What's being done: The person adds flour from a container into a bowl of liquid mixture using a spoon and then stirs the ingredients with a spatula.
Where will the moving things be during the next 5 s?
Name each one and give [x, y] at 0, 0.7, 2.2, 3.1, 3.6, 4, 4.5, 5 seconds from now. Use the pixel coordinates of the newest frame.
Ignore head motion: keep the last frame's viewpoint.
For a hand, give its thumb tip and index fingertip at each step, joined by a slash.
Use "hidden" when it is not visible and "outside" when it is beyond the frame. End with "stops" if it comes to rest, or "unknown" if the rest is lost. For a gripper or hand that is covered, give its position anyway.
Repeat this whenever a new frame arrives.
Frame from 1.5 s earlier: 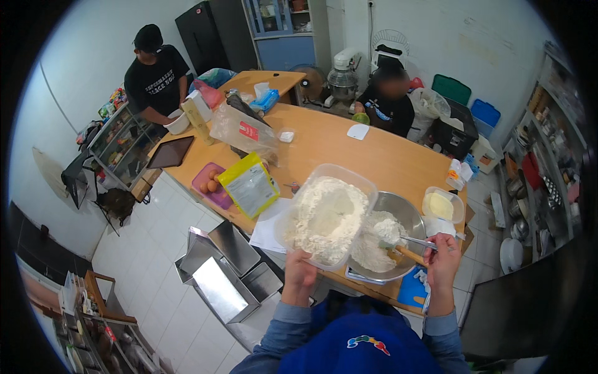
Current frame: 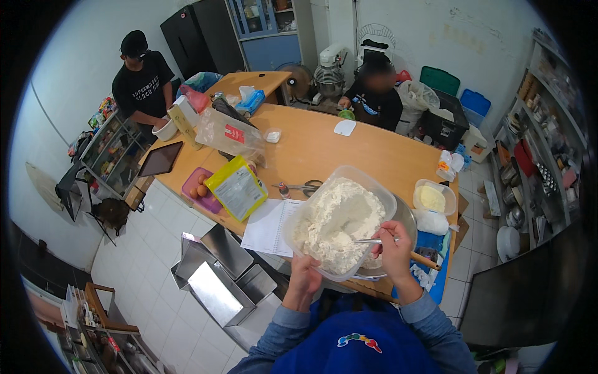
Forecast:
clear plastic container of flour: [340, 223] [324, 221] [340, 223] [301, 218] [310, 220] [332, 221] [337, 222] [323, 218]
metal spoon: [367, 241] [411, 215] [361, 243] [393, 226] [392, 208] [373, 213] [363, 237] [389, 220]
left hand: [316, 261]/[315, 231] [304, 259]/[301, 231] [316, 261]/[313, 230] [286, 255]/[284, 230] [292, 256]/[292, 232] [309, 258]/[308, 230] [313, 259]/[308, 230] [303, 256]/[299, 228]
right hand: [382, 229]/[381, 225] [432, 214]/[431, 213] [376, 231]/[375, 228] [399, 221]/[399, 220] [413, 217]/[414, 214] [389, 220]/[390, 213] [377, 227]/[377, 222] [412, 214]/[411, 213]

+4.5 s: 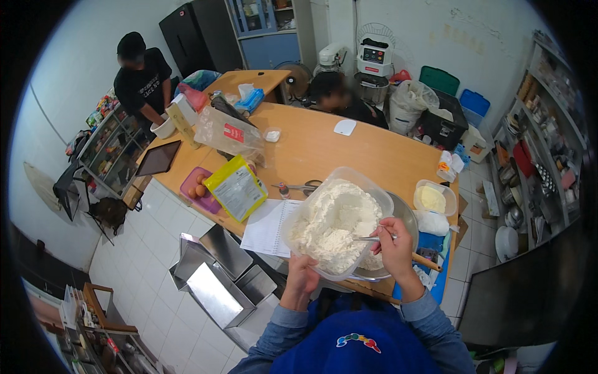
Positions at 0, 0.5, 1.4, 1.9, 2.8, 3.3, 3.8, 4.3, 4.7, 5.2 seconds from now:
clear plastic container of flour: [338, 223] [325, 220] [310, 219] [339, 224] [313, 220] [312, 220] [323, 222] [341, 226] [343, 227] [349, 229]
metal spoon: [365, 238] [391, 222] [391, 221] [375, 230] [399, 244] [394, 259] [405, 233] [381, 227] [386, 227] [391, 229]
left hand: [315, 261]/[309, 231] [304, 258]/[300, 230] [291, 256]/[290, 230] [312, 264]/[310, 232] [293, 257]/[295, 231] [292, 257]/[292, 231] [299, 259]/[300, 233] [317, 266]/[315, 234] [318, 266]/[316, 233] [325, 266]/[321, 234]
right hand: [379, 229]/[379, 223] [414, 216]/[414, 215] [409, 228]/[409, 225] [386, 229]/[386, 226] [428, 240]/[427, 240] [408, 257]/[408, 256] [426, 239]/[430, 235] [396, 235]/[399, 230] [401, 237]/[404, 232] [407, 238]/[410, 232]

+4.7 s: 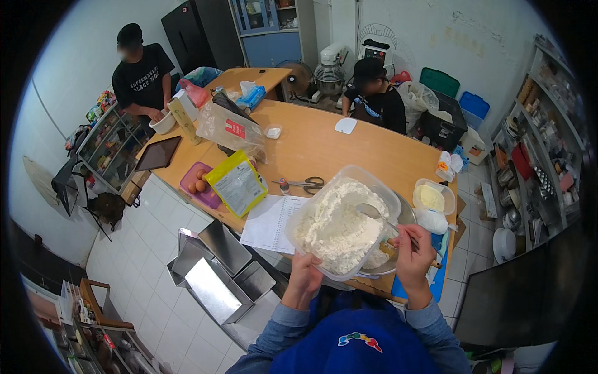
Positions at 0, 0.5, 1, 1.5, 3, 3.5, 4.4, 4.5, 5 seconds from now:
clear plastic container of flour: [344, 223] [350, 224] [377, 228] [380, 228] [326, 209] [309, 211] [310, 212] stops
metal spoon: [387, 223] [392, 224] [419, 225] [424, 226] [408, 235] [394, 226] [397, 220] [398, 218] [406, 209]
left hand: [319, 261]/[316, 229] [325, 261]/[321, 229] [352, 261]/[352, 231] [354, 260]/[354, 232] [306, 252]/[300, 221] [291, 252]/[290, 224] stops
right hand: [402, 233]/[405, 227] [407, 234]/[411, 228] [436, 232]/[438, 227] [441, 234]/[443, 230] [429, 236]/[431, 233] [408, 230]/[408, 228] [412, 221]/[414, 220] [414, 220]/[415, 219] [427, 215]/[428, 213]

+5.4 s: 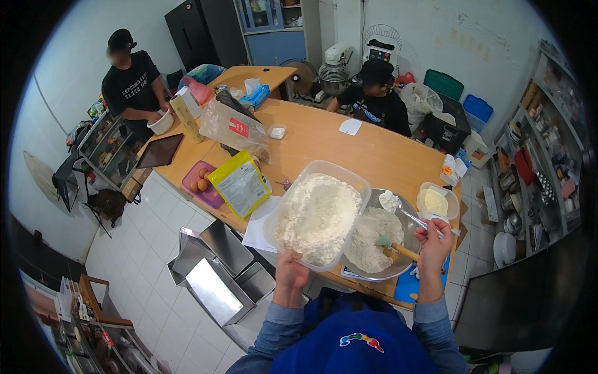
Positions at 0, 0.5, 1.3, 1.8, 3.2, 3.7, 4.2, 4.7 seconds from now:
metal spoon: [412, 216] [408, 226] [408, 224] [407, 224] [399, 233] [398, 234] [404, 230] [405, 231]
right hand: [431, 222]/[433, 220] [420, 228]/[420, 226] [426, 228]/[427, 226] [425, 228]/[427, 227] [417, 233]/[418, 231] [416, 233]/[416, 232] [422, 231]/[424, 230] [423, 233]/[424, 232]

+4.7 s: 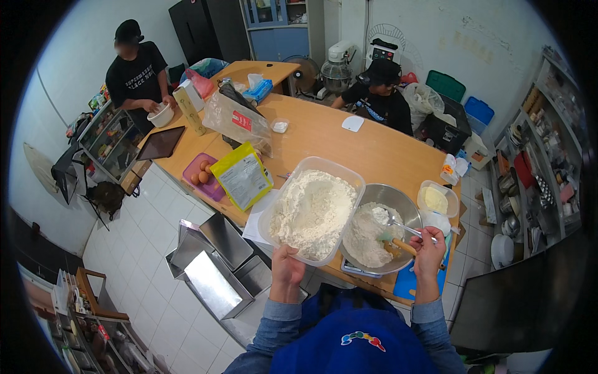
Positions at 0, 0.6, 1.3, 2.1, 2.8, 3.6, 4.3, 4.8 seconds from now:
metal spoon: [406, 227] [401, 234] [383, 210] [392, 243] [414, 227] [407, 231] [411, 221] [411, 231]
right hand: [424, 229]/[426, 228] [418, 233]/[419, 232] [409, 223]/[409, 218] [405, 240]/[406, 237] [432, 228]/[434, 226] [426, 234]/[427, 231] [433, 228]/[435, 226] [427, 234]/[428, 232]

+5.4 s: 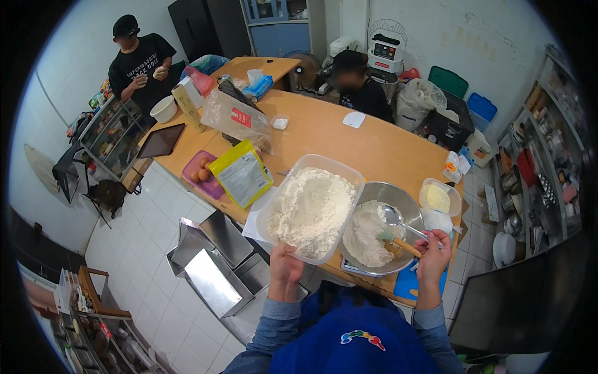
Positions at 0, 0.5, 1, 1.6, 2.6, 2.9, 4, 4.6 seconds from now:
clear plastic container of flour: hidden hidden [315, 211] [333, 215] [333, 213] [340, 203] [306, 147] [296, 149]
metal spoon: [412, 228] [412, 228] [413, 227] [375, 215] [373, 219] [406, 205] [490, 262] [485, 261]
right hand: [432, 233]/[433, 231] [434, 233]/[435, 231] [435, 232]/[437, 229] [395, 235]/[393, 227] [395, 244]/[392, 231] [425, 231]/[424, 223] [498, 289]/[499, 286] [496, 286]/[497, 282]

